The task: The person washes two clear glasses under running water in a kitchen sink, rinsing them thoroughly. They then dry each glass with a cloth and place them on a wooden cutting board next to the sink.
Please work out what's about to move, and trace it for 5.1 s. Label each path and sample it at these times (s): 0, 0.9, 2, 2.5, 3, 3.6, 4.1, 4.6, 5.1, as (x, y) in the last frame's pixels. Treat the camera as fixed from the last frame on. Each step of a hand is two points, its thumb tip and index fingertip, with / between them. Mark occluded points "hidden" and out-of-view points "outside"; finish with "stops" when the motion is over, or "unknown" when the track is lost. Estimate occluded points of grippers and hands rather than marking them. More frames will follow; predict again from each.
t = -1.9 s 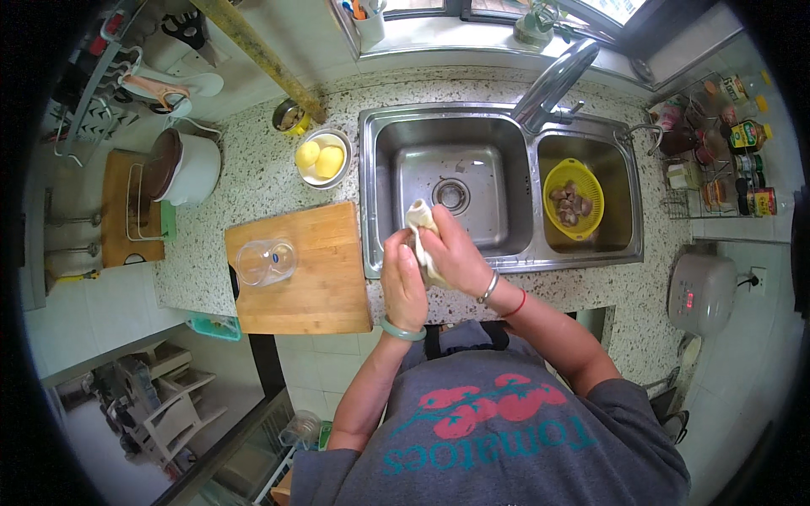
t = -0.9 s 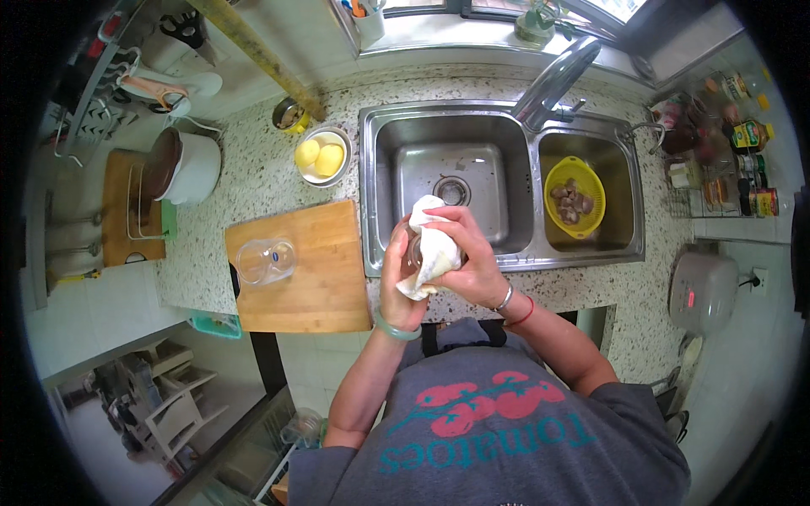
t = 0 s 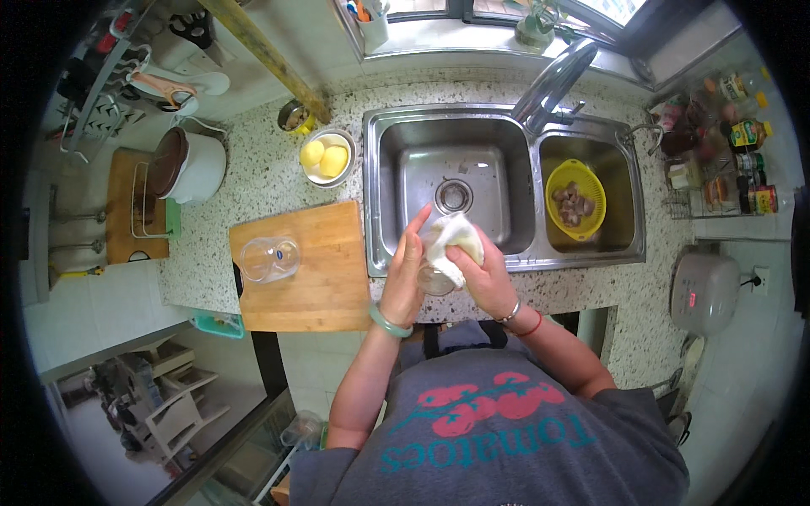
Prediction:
clear glass lid with knob: (437, 263) (418, 245) (434, 248) (438, 252) (448, 254) (426, 247) (433, 254) (425, 246) (427, 250)
white drying cloth: (454, 245) (469, 238) (454, 237) (471, 239) (474, 232) (471, 234) (435, 259) (478, 236) (432, 263)
left hand: (409, 229)/(430, 210) (426, 248)/(409, 219) (457, 267)/(422, 214) (456, 265)/(421, 225) (461, 266)/(428, 229) (394, 225)/(428, 227) (412, 225)/(422, 229) (397, 222)/(433, 224) (404, 225)/(420, 229)
right hand: (445, 253)/(447, 225) (466, 242)/(461, 225) (459, 247)/(456, 218) (465, 254)/(461, 232) (474, 220)/(460, 219) (489, 241)/(479, 223) (455, 280)/(446, 272) (487, 249)/(484, 227) (451, 282)/(444, 267)

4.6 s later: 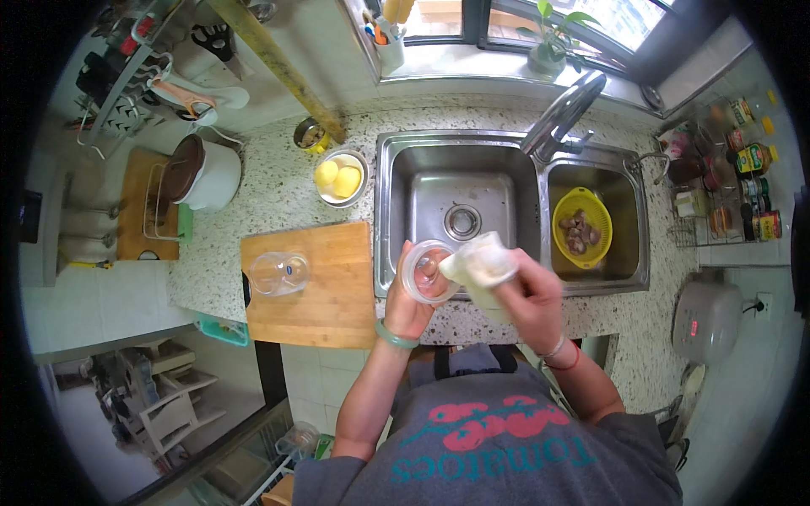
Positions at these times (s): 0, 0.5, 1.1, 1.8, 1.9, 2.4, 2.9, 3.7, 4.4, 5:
clear glass lid with knob: (430, 272) (432, 276) (442, 287) (454, 297) (466, 307) (467, 310) (459, 302) (453, 301) (462, 295) (451, 291)
white drying cloth: (481, 266) (436, 289) (464, 312) (490, 315) (479, 321) (467, 312) (463, 316) (467, 324) (478, 325) (455, 287)
left hand: (404, 247)/(439, 251) (410, 251)/(426, 256) (416, 273)/(428, 252) (482, 331)/(443, 253) (492, 339)/(453, 256) (490, 343)/(463, 272) (478, 328)/(455, 270) (458, 317)/(447, 254) (465, 323)/(451, 246) (448, 287)/(451, 249)
right hand: (488, 279)/(487, 258) (454, 308)/(447, 293) (458, 298)/(454, 281) (491, 325)/(491, 294) (493, 320)/(489, 312) (476, 349)/(460, 320) (478, 333)/(460, 310) (469, 305)/(449, 292) (472, 304)/(458, 287) (456, 303)/(455, 287)

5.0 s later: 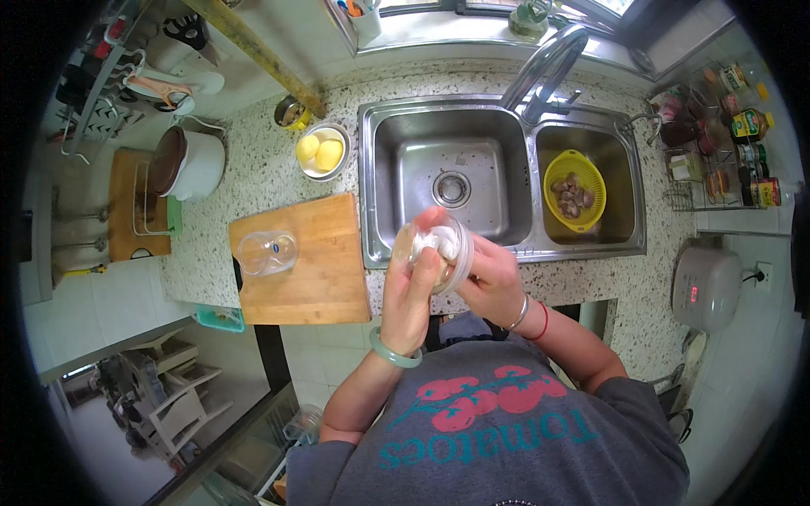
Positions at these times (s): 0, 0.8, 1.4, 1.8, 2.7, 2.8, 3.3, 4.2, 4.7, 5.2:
clear glass lid with knob: (435, 254) (431, 265) (412, 306) (377, 262) (418, 276) (423, 277) (430, 275) (437, 269) (426, 267) (426, 284)
white drying cloth: (440, 250) (437, 266) (430, 315) (463, 259) (440, 240) (448, 247) (462, 259) (473, 238) (470, 259) (465, 275)
left hand: (431, 249)/(434, 211) (428, 260)/(436, 221) (412, 328)/(422, 271) (370, 261)/(374, 233) (451, 294)/(426, 258) (457, 302)/(430, 251) (386, 258)/(414, 255) (401, 253)/(427, 250) (373, 245)/(414, 245) (393, 251)/(406, 274)
right hand: (442, 268)/(440, 251) (438, 281)/(437, 266) (427, 314)/(422, 310) (474, 263)/(465, 252) (450, 268)/(443, 230) (449, 268)/(438, 233) (455, 273)/(447, 240) (471, 238)/(463, 221) (456, 269)/(458, 238) (450, 287)/(441, 251)

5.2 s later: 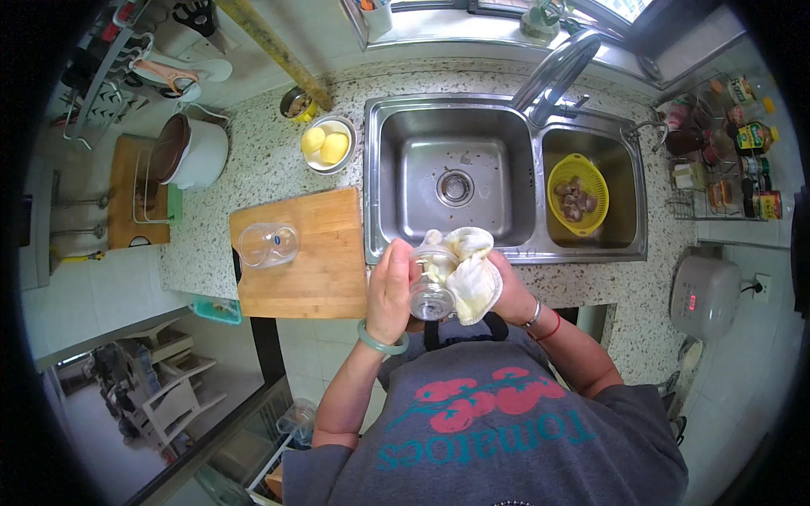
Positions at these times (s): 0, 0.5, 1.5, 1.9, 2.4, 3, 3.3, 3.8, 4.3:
clear glass lid with knob: (430, 281) (429, 280) (434, 296) (424, 270) (417, 263) (437, 262) (397, 242) (397, 262) (304, 303)
white drying cloth: (470, 273) (467, 261) (438, 260) (481, 247) (438, 278) (445, 276) (474, 244) (421, 275) (353, 235)
left hand: (399, 247)/(410, 269) (392, 249)/(421, 270) (405, 257)/(428, 275) (381, 250)/(400, 280) (390, 258)/(412, 278) (398, 250)/(413, 270) (356, 234)/(379, 231) (358, 260)/(387, 243) (270, 306)/(284, 290)
right hand: (454, 284)/(446, 248) (450, 273)/(442, 261) (433, 253)/(424, 268) (489, 229)/(472, 227) (423, 278)/(439, 245) (435, 250)/(417, 238) (464, 250)/(457, 223) (400, 273)/(404, 231) (347, 236)/(339, 222)

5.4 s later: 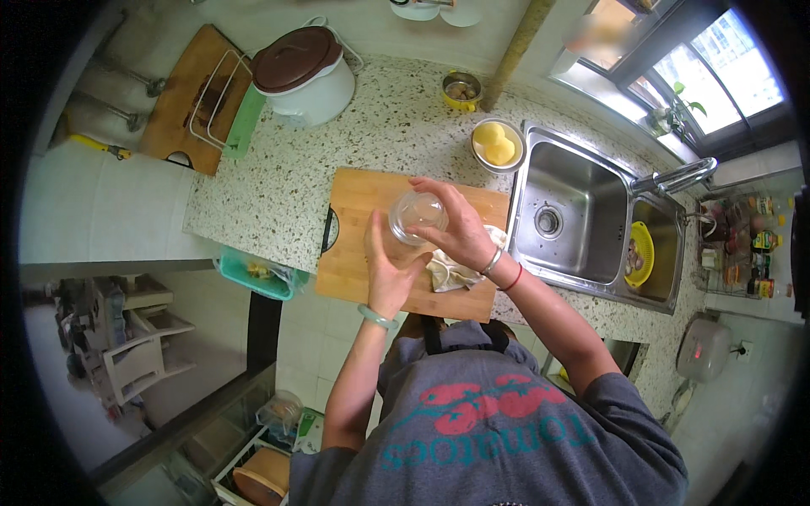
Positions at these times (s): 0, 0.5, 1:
left hand: (427, 253)/(379, 212) (438, 248)/(388, 204) (434, 249)/(398, 200)
right hand: (413, 232)/(420, 187) (411, 251)/(421, 179) (422, 247)/(434, 184)

